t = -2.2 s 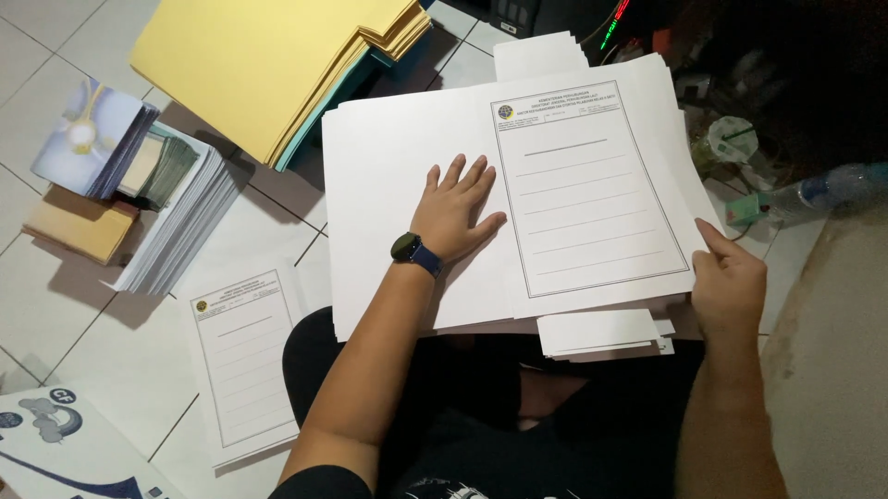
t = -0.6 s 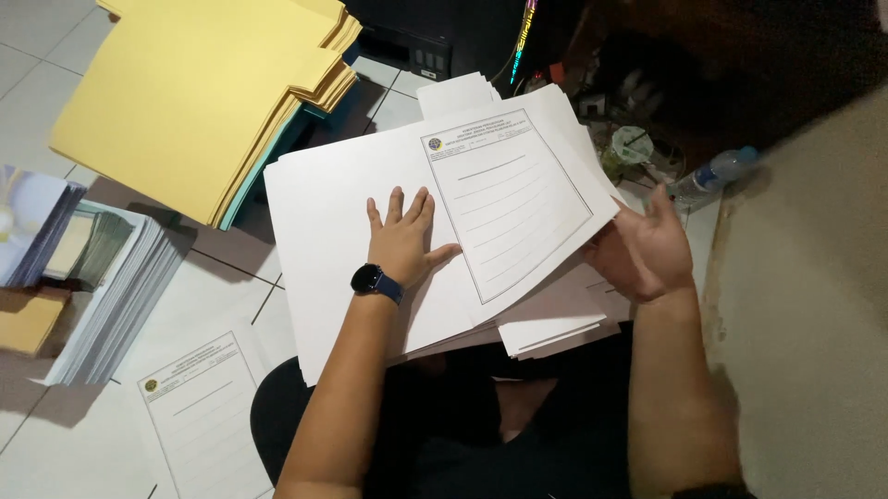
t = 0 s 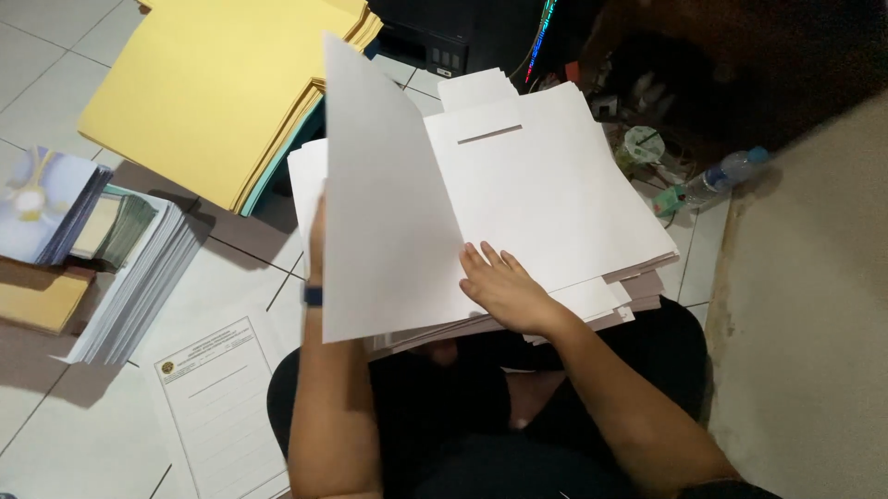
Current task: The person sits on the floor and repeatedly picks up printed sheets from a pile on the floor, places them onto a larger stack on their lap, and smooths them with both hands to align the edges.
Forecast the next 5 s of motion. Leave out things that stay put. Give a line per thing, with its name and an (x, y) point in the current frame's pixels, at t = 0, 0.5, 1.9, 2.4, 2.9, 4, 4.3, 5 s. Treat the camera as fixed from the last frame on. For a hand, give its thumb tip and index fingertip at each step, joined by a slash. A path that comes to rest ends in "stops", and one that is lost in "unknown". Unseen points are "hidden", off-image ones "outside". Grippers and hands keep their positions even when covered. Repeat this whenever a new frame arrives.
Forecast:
white printed folder sheet: (451, 215) (468, 222) (469, 224) (467, 224) (463, 226) (471, 227) (466, 224) (477, 225)
left hand: (413, 185)/(410, 157) (429, 179)/(421, 156) (443, 170)/(414, 150) (460, 178)/(446, 150) (456, 176)/(442, 147) stops
right hand: (464, 282)/(459, 255) (457, 295)/(461, 259) (572, 247)/(551, 216) (551, 175)/(561, 146) (530, 144)/(536, 112) (511, 283)/(526, 236) (465, 199)/(497, 157) (454, 138)/(467, 98)

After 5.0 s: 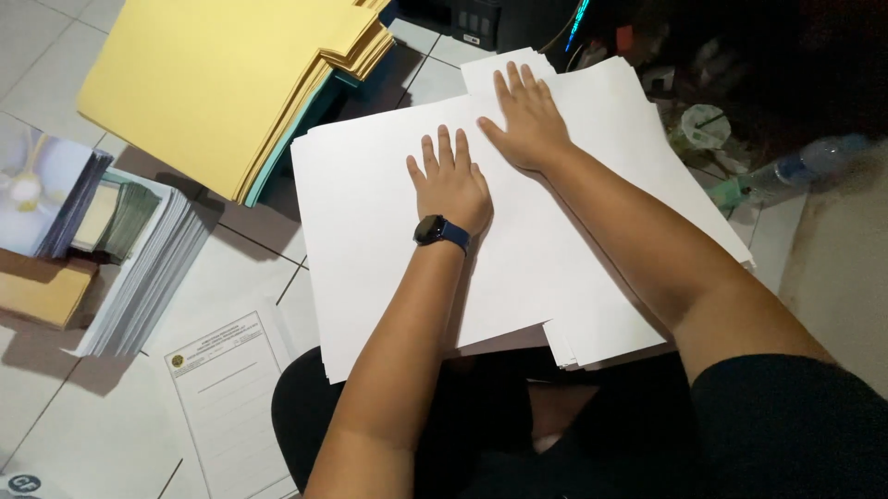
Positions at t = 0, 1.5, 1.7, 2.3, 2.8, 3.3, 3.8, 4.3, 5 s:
white printed folder sheet: (229, 409) (229, 409) (229, 409) (229, 409) (229, 409) (229, 409) (229, 409) (240, 406) (251, 385)
left hand: (473, 166)/(460, 131) (474, 108)/(442, 75) (485, 141)/(462, 107) (491, 208)/(482, 172) (488, 207)/(479, 167) (485, 202)/(477, 166) (468, 335)/(467, 295) (225, 464)/(198, 461) (213, 461)/(192, 468)
right hand: (479, 120)/(496, 71) (577, 269)/(622, 222) (577, 269)/(621, 232) (598, 201)/(627, 153) (474, 118)/(479, 76) (574, 207)/(590, 147) (564, 315)/(580, 264) (278, 491)/(269, 447) (298, 448)/(310, 440)

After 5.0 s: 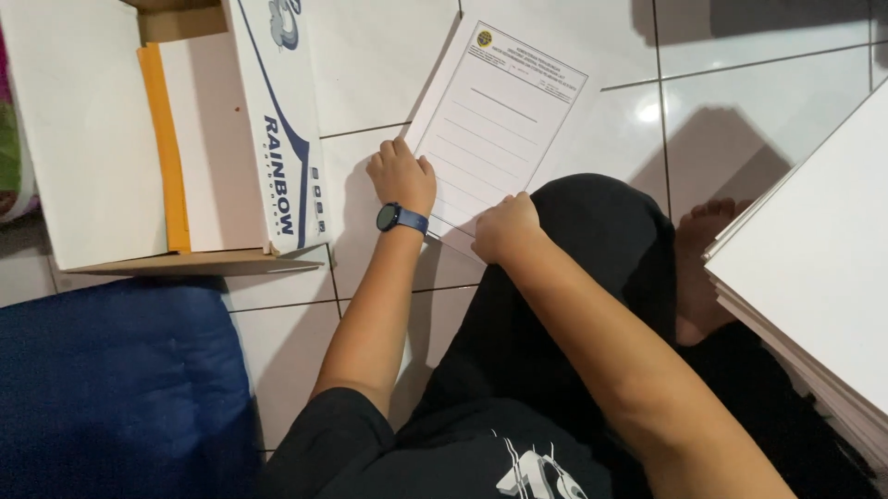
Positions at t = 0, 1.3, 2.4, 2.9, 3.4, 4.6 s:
white printed folder sheet: (497, 139) outside outside outside outside outside
left hand: (419, 161)/(402, 147) outside outside outside outside outside
right hand: (491, 231)/(494, 232) outside outside unknown

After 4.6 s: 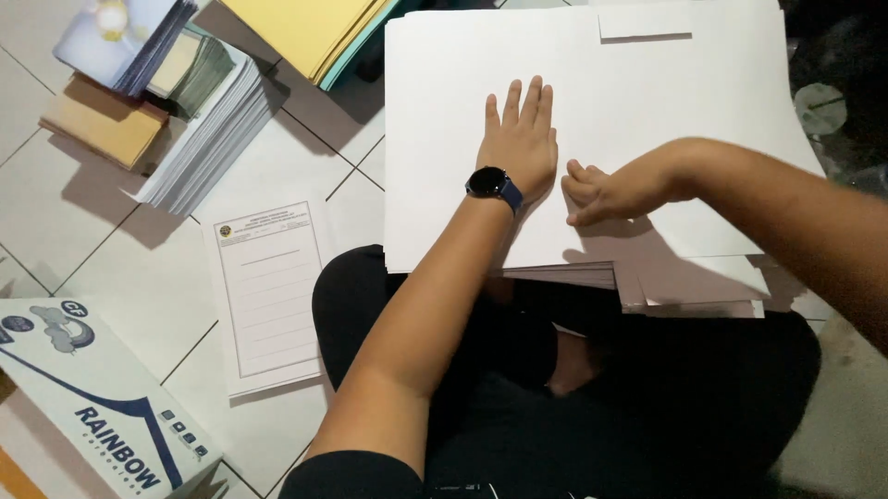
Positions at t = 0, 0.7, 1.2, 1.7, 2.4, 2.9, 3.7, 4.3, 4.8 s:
white printed folder sheet: (576, 139) (583, 145) (598, 140) (578, 144) (582, 140) (587, 142) (583, 141) (598, 145) (598, 145)
left hand: (552, 129)/(547, 86) (547, 125)/(549, 84) (596, 141)/(584, 95) (598, 144)/(587, 93) (593, 136)/(582, 93) (592, 137)/(581, 93) (596, 138)/(586, 90) (603, 134)/(585, 88) (616, 227)/(616, 187)
right hand: (564, 218)/(560, 171) (563, 176)/(566, 125) (722, 203)/(755, 167) (692, 66)/(719, 21) (743, 199)/(704, 185) (696, 272)/(704, 229) (593, 42)/outside (711, 110)/(759, 66) (740, 207)/(793, 162)

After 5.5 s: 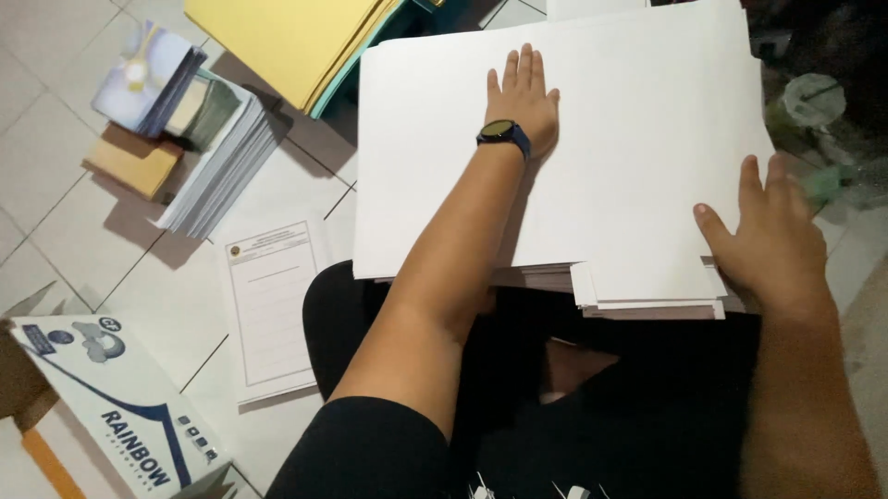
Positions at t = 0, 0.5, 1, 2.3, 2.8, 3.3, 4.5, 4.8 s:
white printed folder sheet: (273, 308) (273, 308) (273, 308) (278, 295) (202, 280) (491, 167) (639, 127) (638, 124)
left hand: (552, 91)/(535, 52) (555, 120)/(547, 78) (326, 292)/(328, 279) (245, 345)/(234, 353) (155, 374)/(162, 363) (336, 255)/(351, 278) (547, 205)/(542, 142) (550, 204)/(543, 143)

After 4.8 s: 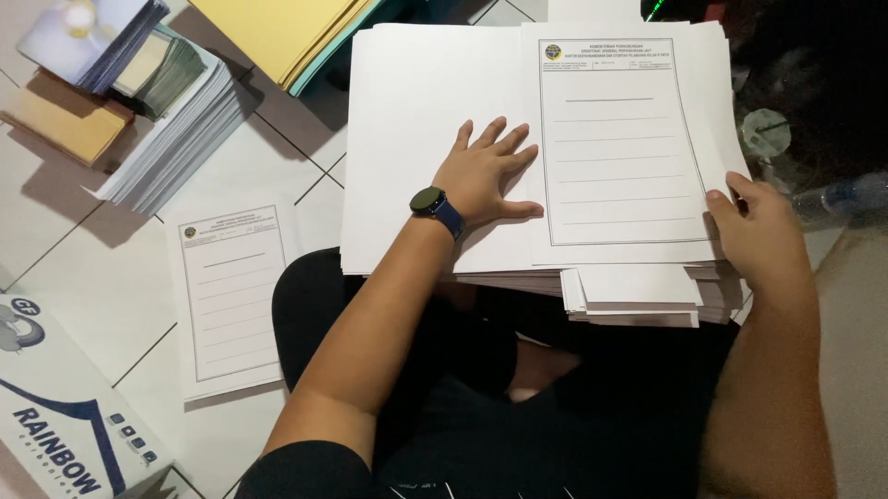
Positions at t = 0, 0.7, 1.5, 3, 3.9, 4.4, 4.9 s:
white printed folder sheet: (624, 144) (614, 145) (600, 144) (538, 157) (550, 159) (542, 163) (540, 161)
left hand: (540, 215)/(536, 153) (541, 215)/(536, 152) (539, 194)/(538, 152) (494, 183)/(491, 140) (518, 63)/(507, 28) (531, 68)/(528, 32) (551, 110)/(544, 70)
right hand: (715, 193)/(728, 179) (741, 186)/(716, 187) (687, 120)/(621, 103) (496, 76)/(509, 37) (519, 274)/(526, 213) (532, 161)/(537, 113) (684, 209)/(709, 171)

